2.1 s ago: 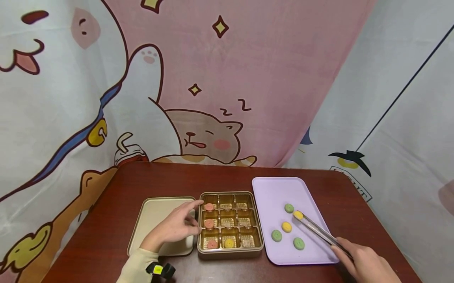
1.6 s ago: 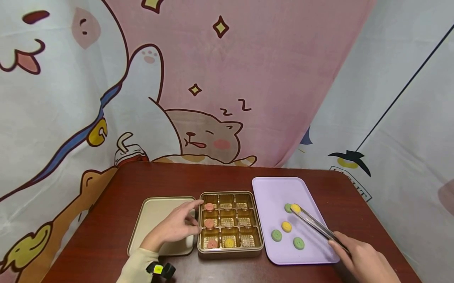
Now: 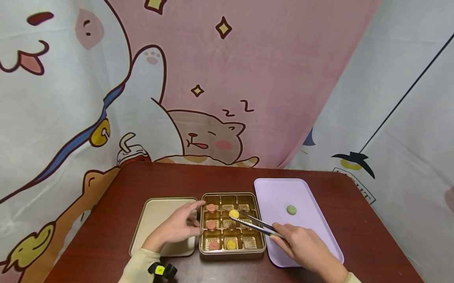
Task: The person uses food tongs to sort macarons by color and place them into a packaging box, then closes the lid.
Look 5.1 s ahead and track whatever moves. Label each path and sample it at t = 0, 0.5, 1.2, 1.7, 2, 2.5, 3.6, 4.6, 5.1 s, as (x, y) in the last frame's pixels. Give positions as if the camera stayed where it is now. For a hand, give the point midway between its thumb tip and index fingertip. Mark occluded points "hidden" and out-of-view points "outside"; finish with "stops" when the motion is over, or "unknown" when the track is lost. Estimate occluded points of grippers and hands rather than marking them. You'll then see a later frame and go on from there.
metal food tongs: (258, 225) (257, 224) (259, 225) (267, 225) (276, 226) (295, 230) (317, 239) stops
yellow macaron: (234, 214) (231, 219) (227, 223) stops
right hand: (277, 235) (276, 233) (278, 234) (286, 235) (296, 236) (313, 242) (337, 252) (333, 254) (333, 254)

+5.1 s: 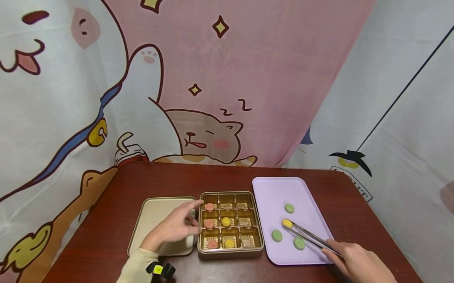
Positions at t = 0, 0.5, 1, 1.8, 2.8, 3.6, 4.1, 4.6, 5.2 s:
metal food tongs: (313, 238) (312, 237) (308, 231) (289, 220) (251, 213) (252, 212) (265, 212) (283, 214) (301, 217)
yellow macaron: (287, 223) (286, 222) (283, 215) (264, 205) (228, 201) (227, 207) stops
right hand: (331, 251) (329, 251) (325, 246) (305, 232) (269, 223) (269, 222) (281, 222) (298, 224) (317, 231)

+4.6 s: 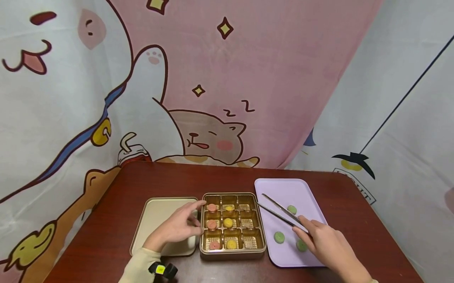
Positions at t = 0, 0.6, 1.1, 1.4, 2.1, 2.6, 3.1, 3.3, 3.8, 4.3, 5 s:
metal food tongs: (285, 215) (303, 219) (314, 225) (316, 226) (313, 226) (311, 226) (311, 226) (311, 226) (306, 224) (297, 225) (288, 233)
green macaron: (292, 209) (292, 209) (292, 209) (292, 209) (292, 210) (290, 210) (290, 209) (290, 209) (284, 207) (273, 207) (262, 215)
right hand: (301, 226) (320, 234) (331, 237) (332, 239) (328, 239) (327, 239) (325, 239) (325, 239) (322, 238) (313, 238) (306, 246)

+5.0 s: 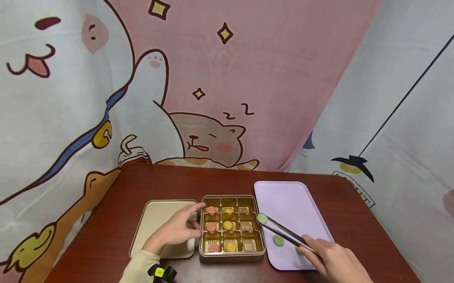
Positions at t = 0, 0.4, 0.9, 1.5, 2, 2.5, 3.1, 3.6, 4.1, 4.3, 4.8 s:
metal food tongs: (287, 235) (282, 240) (280, 247) (283, 241) (292, 241) (300, 243) (302, 249) (303, 252) (304, 251) (304, 250) (303, 246)
green macaron: (262, 218) (258, 225) (254, 231) (249, 246) stops
green macaron: (278, 241) (278, 241) (278, 241) (278, 241) (278, 241) (278, 241) (278, 241) (279, 238) (280, 237) (280, 235) (279, 230)
right hand: (305, 249) (301, 255) (300, 259) (304, 254) (312, 255) (319, 258) (320, 265) (321, 265) (322, 265) (321, 265) (322, 261)

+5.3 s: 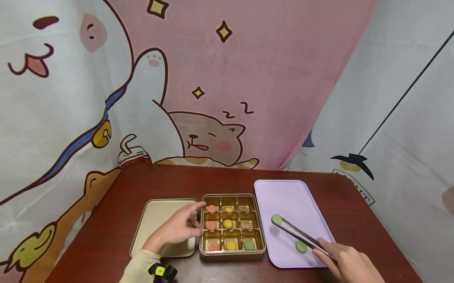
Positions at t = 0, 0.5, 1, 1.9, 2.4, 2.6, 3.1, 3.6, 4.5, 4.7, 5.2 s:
metal food tongs: (302, 236) (297, 232) (284, 230) (276, 228) (284, 228) (294, 231) (307, 239) (316, 246) (327, 257) stops
green macaron: (277, 219) (272, 216) (259, 216) (248, 225) stops
right hand: (320, 252) (315, 247) (303, 245) (294, 240) (303, 240) (312, 244) (325, 253) (335, 256) (346, 265) stops

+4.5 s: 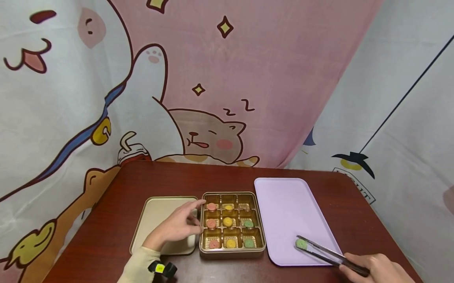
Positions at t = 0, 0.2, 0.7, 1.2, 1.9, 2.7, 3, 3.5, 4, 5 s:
metal food tongs: (327, 255) (327, 255) (327, 254) (324, 248) (315, 232) (288, 216) (277, 213) (269, 212) (268, 210) (285, 210)
green macaron: (302, 244) (301, 242) (300, 241) (298, 232) (289, 215) (264, 202) (254, 200) (247, 199) (244, 206) (244, 206)
right hand: (346, 264) (345, 263) (343, 264) (342, 258) (334, 243) (304, 226) (294, 223) (286, 222) (285, 220) (302, 223)

